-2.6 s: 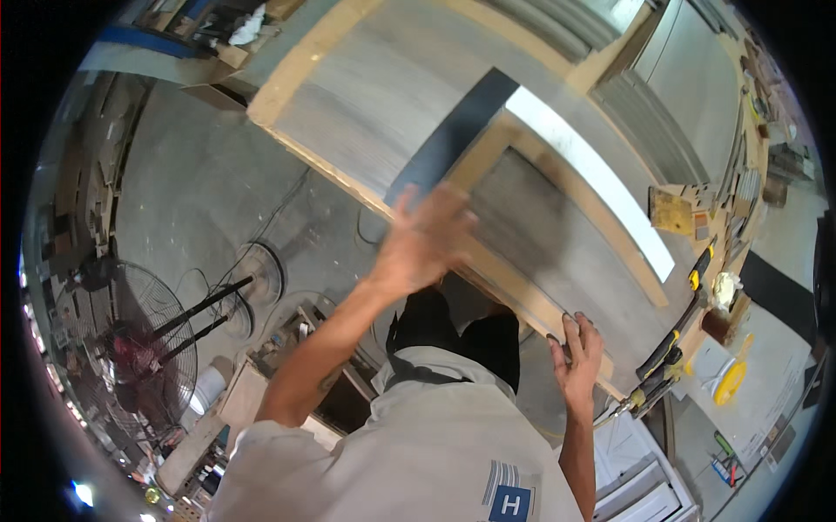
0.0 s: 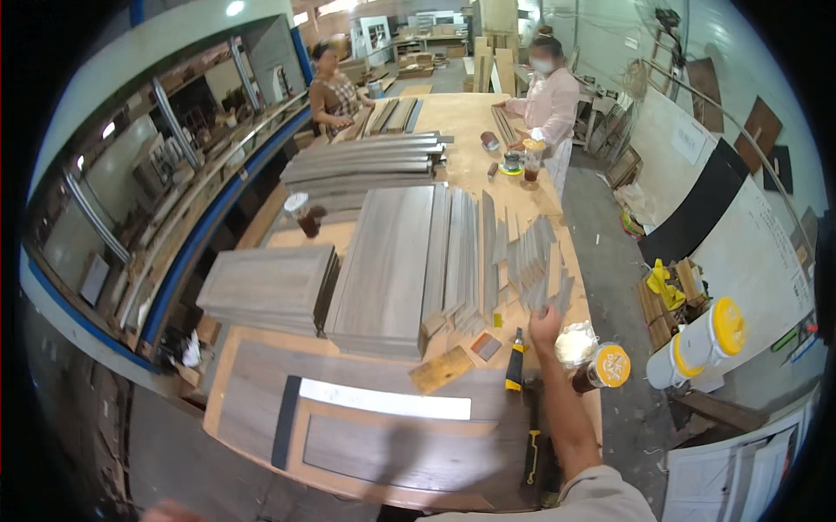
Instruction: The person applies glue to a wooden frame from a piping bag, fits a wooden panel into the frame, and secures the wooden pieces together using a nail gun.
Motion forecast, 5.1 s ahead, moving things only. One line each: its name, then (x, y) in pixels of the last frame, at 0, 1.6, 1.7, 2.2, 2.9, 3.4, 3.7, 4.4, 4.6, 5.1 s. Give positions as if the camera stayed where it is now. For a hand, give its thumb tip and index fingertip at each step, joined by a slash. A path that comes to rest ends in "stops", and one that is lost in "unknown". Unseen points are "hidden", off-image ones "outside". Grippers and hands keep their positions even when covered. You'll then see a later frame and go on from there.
short mitered wooden strip: (562, 295) (430, 403) (457, 356) (365, 455) (360, 499) (511, 369) (519, 308) (508, 312) (508, 312) (515, 309)
right hand: (532, 314)/(542, 308) (440, 414)/(440, 402) (464, 365)/(465, 356) (388, 473)/(401, 457) (390, 506)/(405, 490) (496, 393)/(492, 390) (491, 350)/(483, 350) (431, 299)/(449, 305) (437, 296)/(446, 307) (508, 323)/(525, 321)

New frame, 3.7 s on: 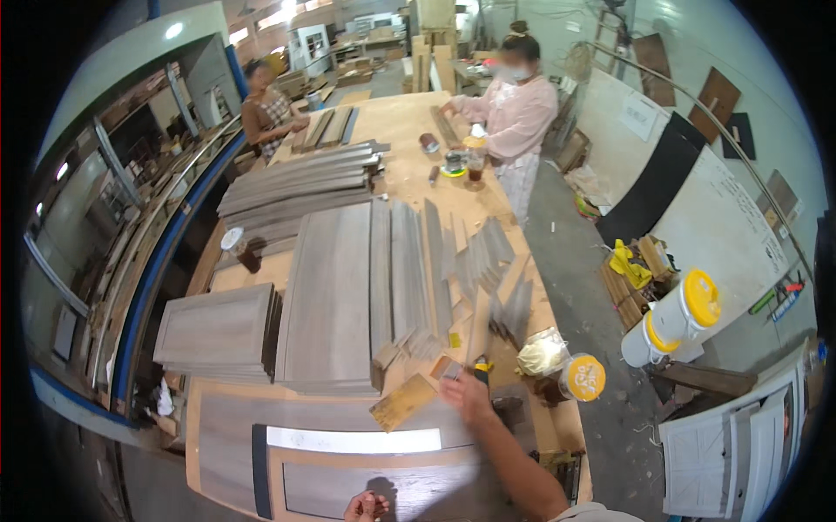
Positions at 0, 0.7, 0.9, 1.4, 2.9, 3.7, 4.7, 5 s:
short mitered wooden strip: (479, 326) (468, 332) (468, 332) (476, 324) (476, 477) (471, 479) (471, 483) (471, 487)
left hand: (367, 493)/(372, 494) (330, 513)/(336, 511) (304, 518)/(311, 515) outside/(276, 521) (389, 470)/(383, 451) (392, 470)/(385, 445) outside/(432, 509) outside/(442, 519)
right hand: (457, 371)/(448, 370) (384, 324)/(405, 326) (390, 320)/(401, 331) (471, 337)/(490, 331) (470, 498)/(495, 481) (465, 502)/(490, 483) (483, 518)/(494, 500) outside/(487, 520)

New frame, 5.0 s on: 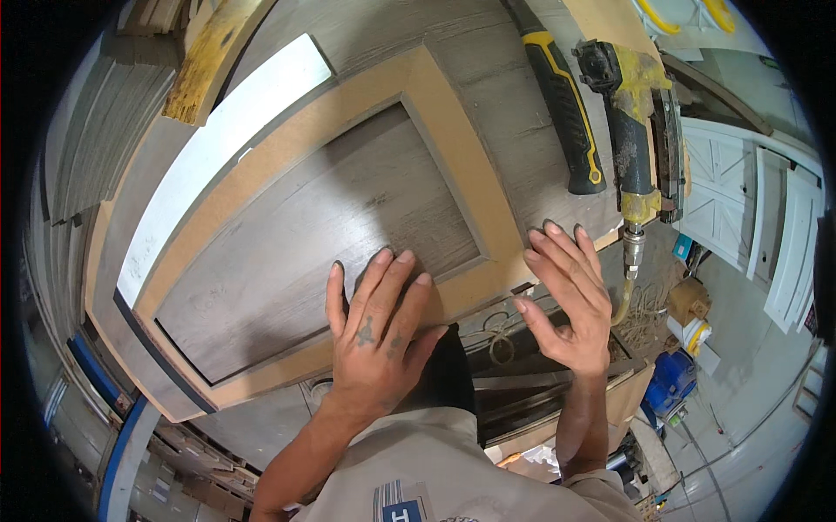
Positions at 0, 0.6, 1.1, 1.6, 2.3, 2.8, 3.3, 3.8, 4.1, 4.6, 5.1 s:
long mitered wooden strip: (379, 333) (376, 335) (342, 321) stops
left hand: (436, 338)/(429, 282) (433, 335)/(425, 283) (410, 349)/(382, 295) (251, 400)/(232, 378) (271, 402)/(286, 398) (280, 431)/(297, 427) (212, 409)/(216, 400) (194, 403)/(184, 398) (195, 417)/(188, 407) (215, 426)/(213, 413) (262, 437)/(263, 423)
right hand: (529, 297)/(532, 253) (519, 296)/(522, 262) (548, 289)/(574, 240) (508, 217)/(538, 168) outside (165, 7)/outside outside (551, 142)/(552, 122) outside outside unknown

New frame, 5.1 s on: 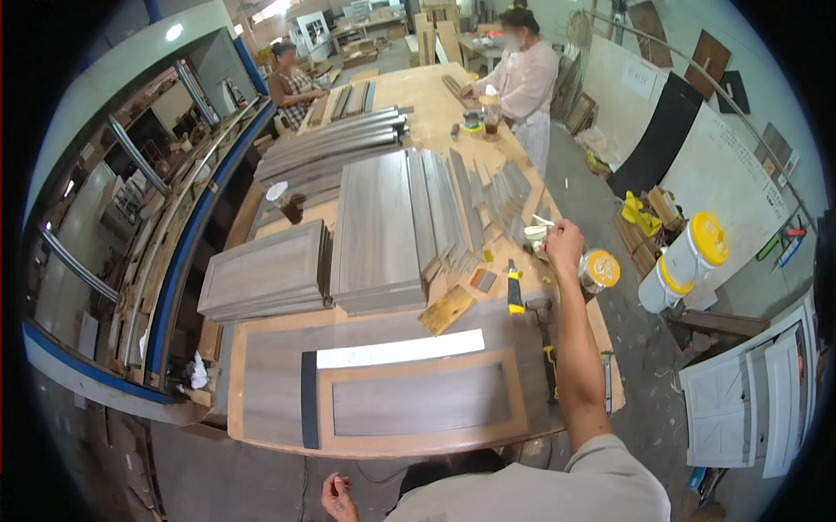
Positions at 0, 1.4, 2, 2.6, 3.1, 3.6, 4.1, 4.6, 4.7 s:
plastic piping bag of glue: (542, 235) (335, 355) (327, 394) (323, 418) (331, 413) (322, 401) (281, 377) (328, 398) (335, 406)
left hand: (336, 481)/(337, 478) (264, 412)/(255, 408) (262, 405)/(254, 403) (260, 407)/(254, 405) (261, 407)/(254, 405) (260, 403)/(250, 400) (265, 426)/(252, 409) (262, 413)/(248, 414) (264, 410)/(249, 412)
right hand: (547, 231)/(550, 230) (330, 312)/(330, 318) (317, 364)/(316, 377) (308, 401)/(313, 398) (322, 401)/(320, 390) (316, 374)/(314, 386) (292, 317)/(281, 356) (328, 381)/(333, 382) (336, 389)/(337, 388)

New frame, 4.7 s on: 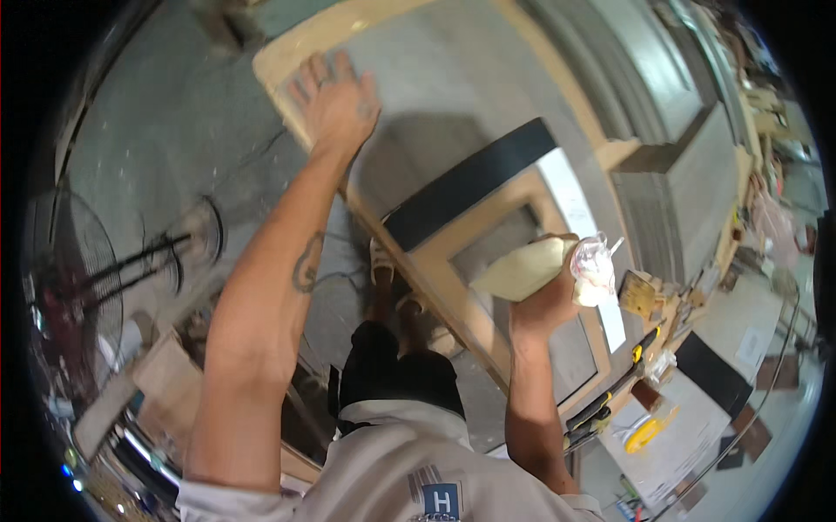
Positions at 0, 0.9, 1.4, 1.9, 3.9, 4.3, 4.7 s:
plastic piping bag of glue: (542, 269) (499, 237) (501, 234) (499, 236) (509, 239) (512, 235) (528, 226)
right hand: (565, 253)/(559, 244) (505, 220)/(525, 205) (504, 216)/(533, 198) (509, 223)/(524, 210) (501, 231)/(534, 215) (500, 230)/(528, 214) (522, 222)/(554, 203)

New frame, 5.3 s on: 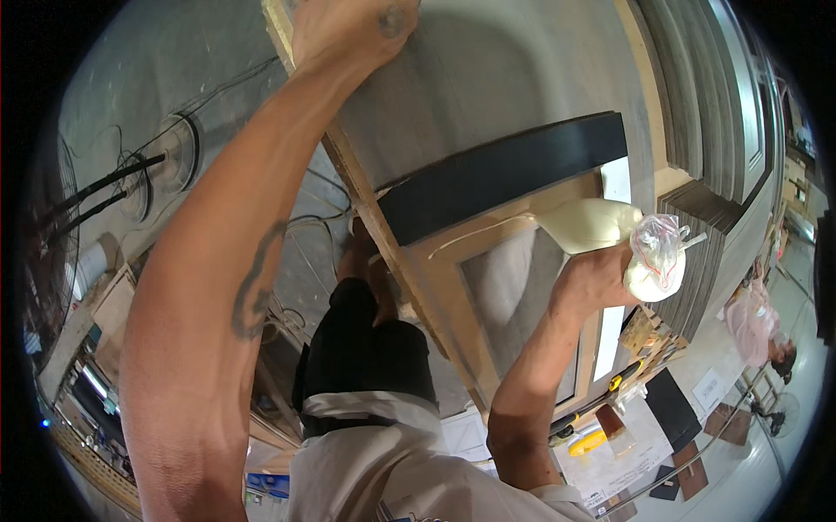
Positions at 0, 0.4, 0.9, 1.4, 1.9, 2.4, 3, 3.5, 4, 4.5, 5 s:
plastic piping bag of glue: (607, 228) (632, 220) (648, 210) (643, 241) (635, 292) (624, 340) (604, 383) (596, 413) (578, 422) (537, 445) (514, 451)
right hand: (594, 221)/(646, 218) (657, 225)/(679, 222) (660, 201)/(686, 203) (649, 235)/(679, 238) (645, 292)/(665, 290) (628, 331)/(648, 333) (605, 379)/(624, 380) (599, 408)/(610, 414) (580, 416)/(592, 427) (542, 443)/(553, 451) (519, 447)/(532, 454)

